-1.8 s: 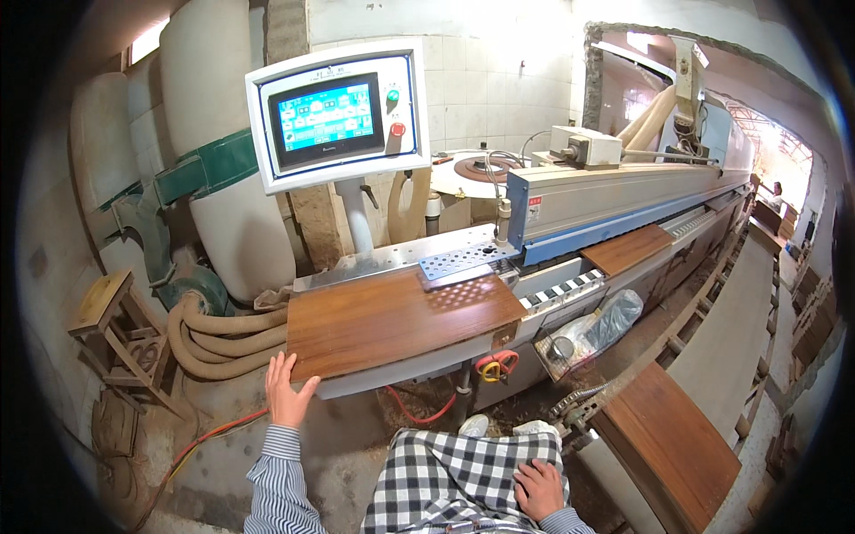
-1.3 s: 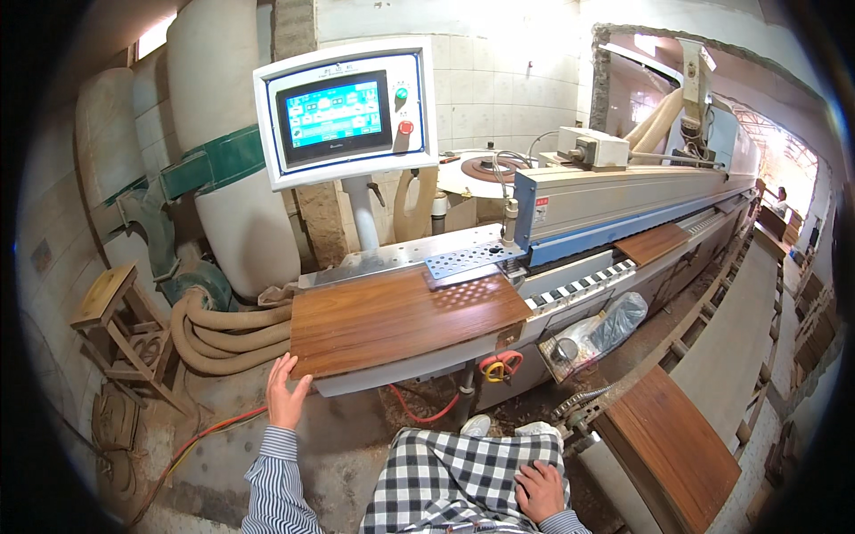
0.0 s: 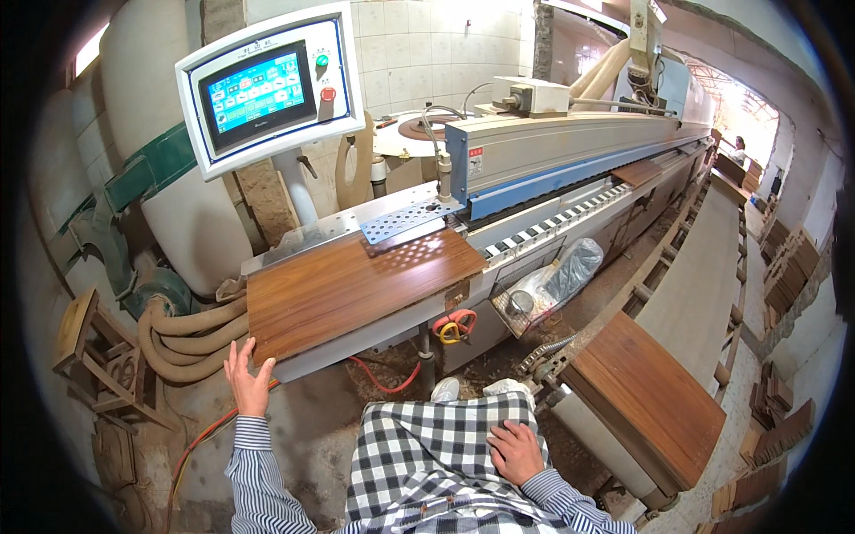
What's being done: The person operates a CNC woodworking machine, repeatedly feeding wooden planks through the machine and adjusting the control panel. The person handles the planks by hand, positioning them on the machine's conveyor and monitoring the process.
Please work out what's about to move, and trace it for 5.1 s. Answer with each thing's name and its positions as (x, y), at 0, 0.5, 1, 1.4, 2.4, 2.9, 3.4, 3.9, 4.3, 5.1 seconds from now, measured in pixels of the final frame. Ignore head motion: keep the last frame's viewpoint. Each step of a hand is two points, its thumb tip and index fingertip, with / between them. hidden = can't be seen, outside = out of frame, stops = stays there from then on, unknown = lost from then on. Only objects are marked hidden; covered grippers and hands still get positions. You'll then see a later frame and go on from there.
brown wood-grain plank: (363, 288) (381, 283) (623, 171) stops
brown wood-grain plank: (649, 394) (649, 394) (653, 391) (652, 395) (589, 385) (364, 340) (315, 294) (322, 294) (334, 291) (334, 292)
left hand: (270, 362)/(251, 342) (278, 361)/(258, 339) (332, 342)/(307, 315) (328, 340)/(309, 320) (365, 384)/(337, 344) (311, 420)/(279, 391) (283, 360)/(256, 342) (280, 361)/(256, 342) (264, 368)/(243, 347) (262, 368)/(243, 346)
right hand: (493, 451)/(491, 441) (557, 385)/(557, 367) (575, 391)/(574, 372) (628, 432)/(613, 437) (619, 445)/(615, 438) (434, 363)/(428, 360) (481, 407)/(474, 394) (498, 449)/(496, 437) stops

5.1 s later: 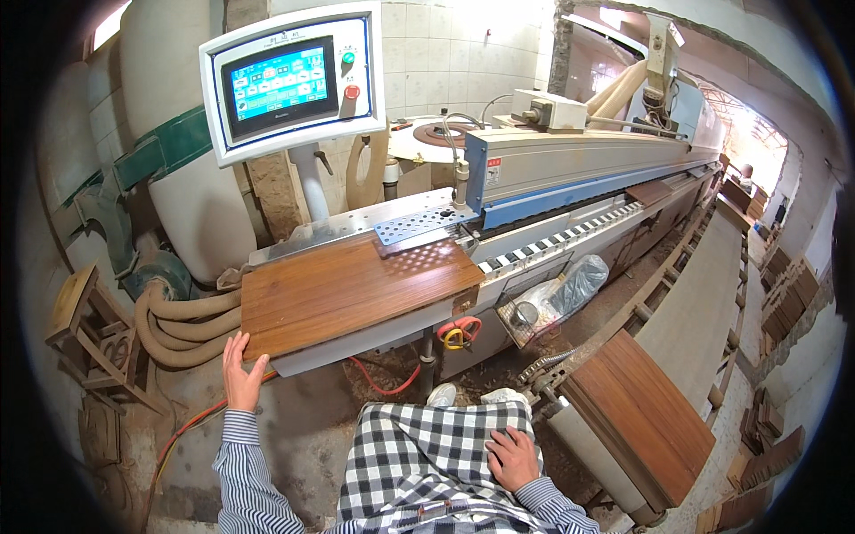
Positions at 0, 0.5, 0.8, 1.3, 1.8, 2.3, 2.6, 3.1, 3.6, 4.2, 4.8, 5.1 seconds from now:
brown wood-grain plank: (361, 290) (384, 285) (436, 282) (558, 240) stops
brown wood-grain plank: (643, 413) (643, 413) (643, 413) (647, 411) (648, 408) (614, 425) (606, 413) (432, 344) (333, 303) (344, 294) stops
left hand: (263, 361)/(245, 337) (292, 351)/(265, 322) (334, 339)/(305, 306) (326, 337)/(310, 308) (325, 335)/(310, 310) (332, 339)/(315, 313) (334, 344)/(315, 314) (356, 425)/(324, 385) (282, 364)/(257, 343) (277, 355)/(251, 332) (270, 359)/(249, 336) (271, 359)/(247, 334)
right hand: (492, 457)/(490, 446) (493, 455)/(490, 444) (526, 428)/(525, 413) (571, 404)/(570, 384) (626, 444)/(612, 449) (627, 466)/(622, 458) (633, 463)/(630, 454) (479, 384)/(475, 379) (436, 372)/(423, 354) (492, 461)/(490, 450) stops

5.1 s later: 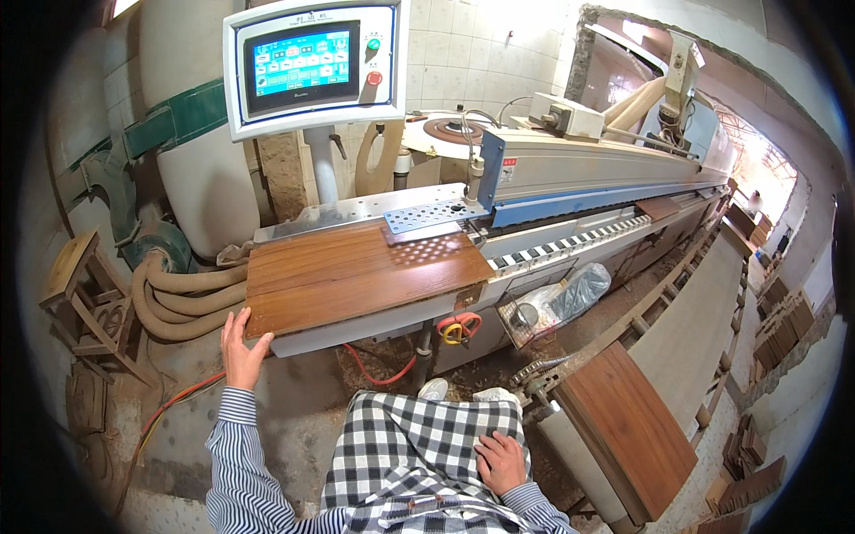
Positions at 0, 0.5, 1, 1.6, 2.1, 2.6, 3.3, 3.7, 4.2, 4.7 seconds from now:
brown wood-grain plank: (367, 275) (410, 268) (653, 207) stops
brown wood-grain plank: (628, 425) (628, 425) (632, 424) (631, 424) (607, 437) (573, 406) (330, 304) (334, 271) (356, 275) (367, 276)
left hand: (268, 339)/(246, 312) (316, 325)/(295, 297) (329, 323)/(319, 299) (327, 322)/(318, 301) (326, 322)/(318, 301) (344, 355)/(329, 320) (284, 373)/(258, 344) (281, 333)/(259, 310) (265, 338)/(245, 314) (261, 339)/(243, 312)
right hand: (480, 458)/(478, 448) (489, 452)/(488, 440) (562, 394)/(562, 377) (607, 450)/(593, 455) (608, 476)/(596, 476) (602, 467)/(602, 453) (423, 342)/(413, 332) (474, 432)/(476, 414) (483, 457)/(484, 444) (482, 457)/(482, 445)

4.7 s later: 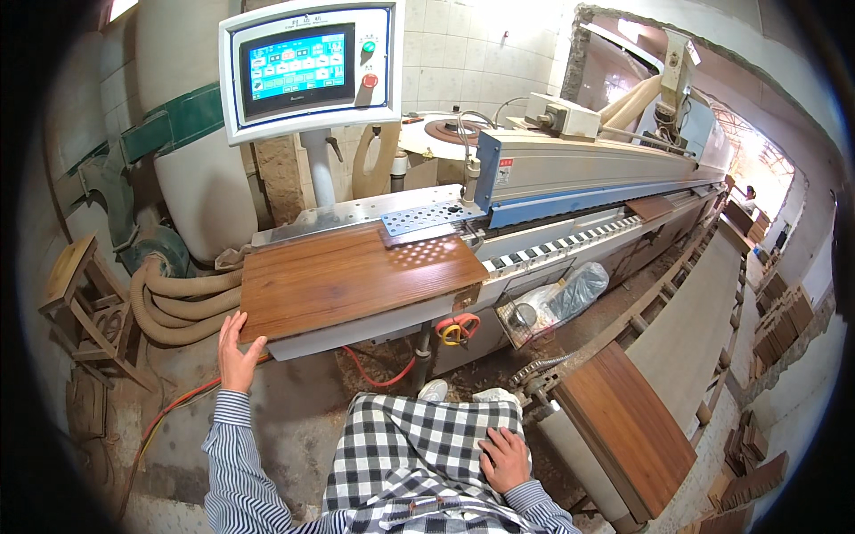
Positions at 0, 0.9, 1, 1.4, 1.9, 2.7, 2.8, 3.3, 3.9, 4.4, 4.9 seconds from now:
brown wood-grain plank: (363, 279) (422, 269) (567, 230) stops
brown wood-grain plank: (628, 425) (632, 423) (634, 423) (631, 424) (626, 431) (561, 402) (527, 379) (360, 317) (340, 277) (352, 277) (355, 278)
left hand: (260, 342)/(242, 316) (325, 325)/(303, 296) (325, 327)/(305, 296) (321, 328)/(306, 301) (323, 326)/(309, 302) (347, 371)/(330, 332) (373, 406)/(355, 355) (285, 385)/(258, 358) (276, 337)/(254, 317) (259, 343)/(239, 319) (257, 344)/(238, 317)
right hand: (483, 457)/(483, 445) (553, 399)/(555, 379) (561, 393)/(561, 374) (553, 434)/(553, 417) (607, 454)/(597, 458) (591, 459)/(587, 451) (565, 440)/(561, 432) (403, 354)/(399, 356) (480, 455)/(481, 439) (482, 457)/(482, 446) (482, 457)/(481, 446)

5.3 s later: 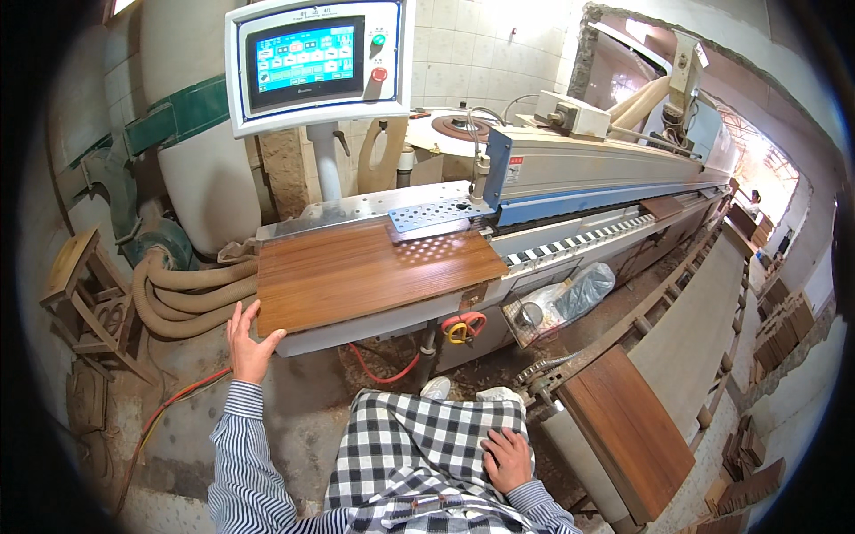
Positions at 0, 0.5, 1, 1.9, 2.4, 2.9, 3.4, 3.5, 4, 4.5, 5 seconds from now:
brown wood-grain plank: (381, 274) (426, 266) (614, 219) stops
brown wood-grain plank: (628, 429) (634, 427) (629, 428) (606, 443) (498, 359) (371, 298) (369, 273) (369, 274) (373, 274) stops
left hand: (278, 335)/(256, 305) (327, 322)/(308, 291) (327, 323)/(314, 296) (328, 322)/(316, 299) (382, 422)/(362, 364) (285, 362)/(261, 335) (291, 331)/(266, 310) (292, 330)/(266, 310) (282, 335)/(258, 311) (267, 338)/(251, 313) (271, 335)/(250, 307)
right hand: (489, 455)/(489, 442) (560, 396)/(564, 375) (546, 447)/(548, 434) (618, 488)/(611, 481) (550, 418)/(544, 410) (421, 343)/(409, 335) (484, 461)/(484, 445) stops

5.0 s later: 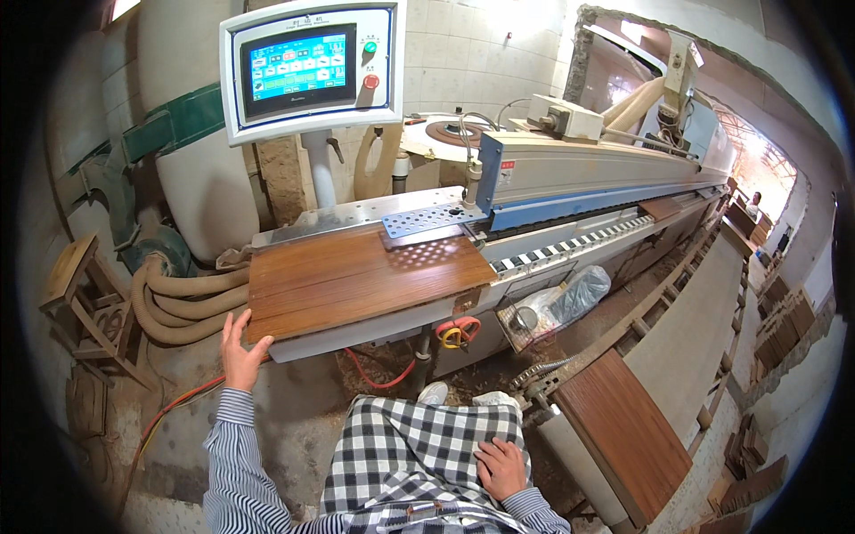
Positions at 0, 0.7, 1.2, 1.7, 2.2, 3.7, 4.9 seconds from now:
brown wood-grain plank: (371, 280) (630, 213) stops
brown wood-grain plank: (624, 433) (627, 431) (624, 433) (610, 441) (597, 435) (354, 281) (360, 281)
left hand: (267, 341)/(246, 313) (330, 327)/(316, 297) (329, 325)/(317, 302) (328, 325)/(316, 304) (331, 332)/(317, 304) (284, 337)/(260, 313) (264, 344)/(242, 316)
right hand: (480, 464)/(478, 454) (557, 398)/(558, 381) (549, 458)/(548, 450) (596, 472)/(586, 474) (609, 485)/(596, 477) (479, 462)/(479, 449) (479, 461)/(479, 449)

